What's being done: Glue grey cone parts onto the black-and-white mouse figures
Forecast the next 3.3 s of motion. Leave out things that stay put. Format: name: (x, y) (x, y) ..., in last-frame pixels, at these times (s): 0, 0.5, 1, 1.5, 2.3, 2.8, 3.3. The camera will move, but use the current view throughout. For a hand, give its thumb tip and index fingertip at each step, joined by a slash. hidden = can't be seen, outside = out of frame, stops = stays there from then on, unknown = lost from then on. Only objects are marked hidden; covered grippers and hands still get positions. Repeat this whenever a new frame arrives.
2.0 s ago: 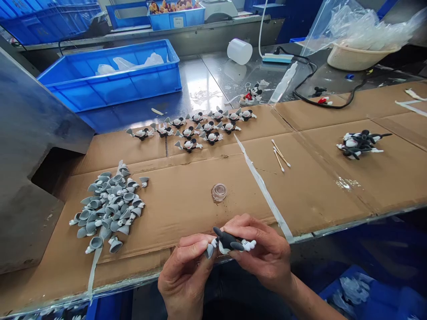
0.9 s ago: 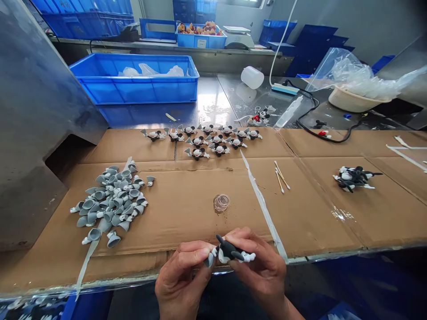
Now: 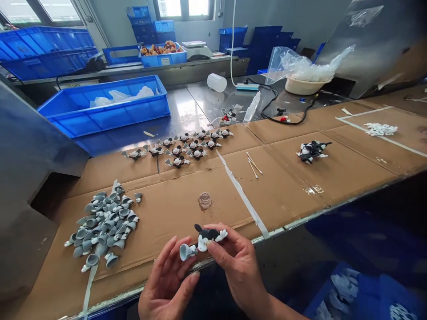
black-and-white mouse figure: (209, 236) (194, 277) outside (184, 286) (165, 308) (164, 319) (154, 287)
grey cone part with white glove: (187, 252) (165, 287) (161, 307) (153, 307) outside outside (127, 294)
left hand: (193, 269)/(174, 240) (174, 297)/(152, 264) unknown
right hand: (207, 243)/(205, 231) (196, 284)/(189, 265) outside/(194, 317) (184, 297)/(182, 275) (167, 318)/(161, 290) outside/(157, 302) (150, 293)/(154, 274)

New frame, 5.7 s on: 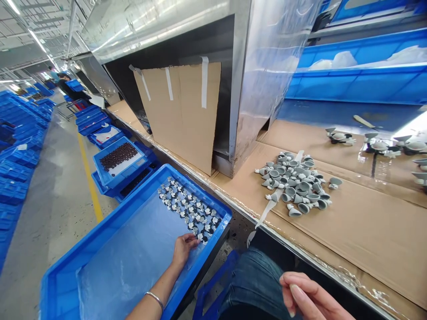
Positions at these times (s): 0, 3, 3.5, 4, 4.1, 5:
left hand: (197, 232)/(197, 234) outside/(407, 249) outside/(418, 262) outside outside outside

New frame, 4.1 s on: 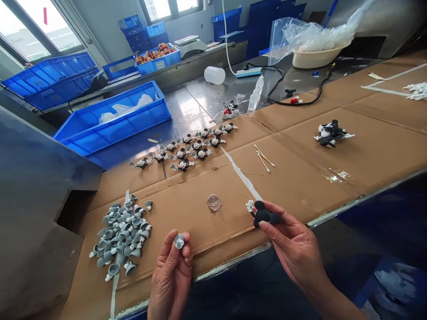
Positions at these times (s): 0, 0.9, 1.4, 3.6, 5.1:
black-and-white mouse figure: (263, 215) (259, 210) (271, 203) (238, 189) (215, 194)
grey cone part with white glove: (179, 241) (188, 231) (189, 231) (199, 242) (189, 243)
left hand: (179, 245)/(174, 232) (190, 228)/(185, 222) (189, 230)/(185, 222) (196, 239)/(198, 233) (196, 243)/(191, 235)
right hand: (260, 220)/(260, 202) (262, 213)/(262, 197) (274, 204)/(262, 189) (232, 196)/(234, 185) (219, 197)/(212, 195)

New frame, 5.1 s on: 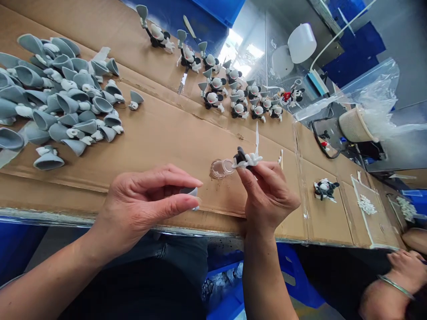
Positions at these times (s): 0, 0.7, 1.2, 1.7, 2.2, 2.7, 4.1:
black-and-white mouse figure: (246, 160) (245, 160) (290, 178) (257, 213) (247, 217) (245, 219) (238, 218)
grey cone part with white glove: (191, 194) (189, 193) (198, 194) (210, 206) (213, 205) (217, 210) (211, 211)
left hand: (200, 199)/(202, 186) (201, 197)/(202, 184) (202, 196)/(201, 182) (214, 211)/(204, 191) (222, 211)/(202, 194) (222, 216)/(207, 204) (204, 221)/(211, 211)
right hand: (240, 167)/(247, 159) (240, 167)/(245, 160) (283, 182)/(282, 175) (251, 217)/(250, 210) (241, 222)/(247, 210) (241, 224)/(243, 209) (234, 225)/(239, 211)

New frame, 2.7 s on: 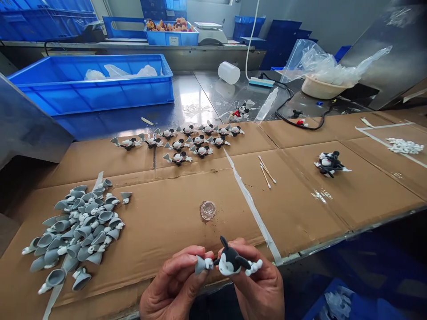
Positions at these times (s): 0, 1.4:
left hand: (208, 269)/(194, 263) (204, 278)/(196, 270)

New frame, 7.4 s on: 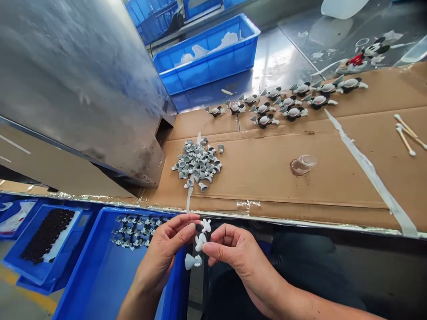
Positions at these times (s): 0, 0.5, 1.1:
black-and-white mouse figure: (202, 237) (200, 241) (186, 251)
grey cone part with white glove: (192, 261) (192, 266) (178, 272)
left hand: (196, 222)/(199, 216) (200, 235)/(200, 227) (188, 249)/(187, 244)
right hand: (200, 243)/(211, 246) (195, 256)/(210, 249) (188, 257)/(199, 255)

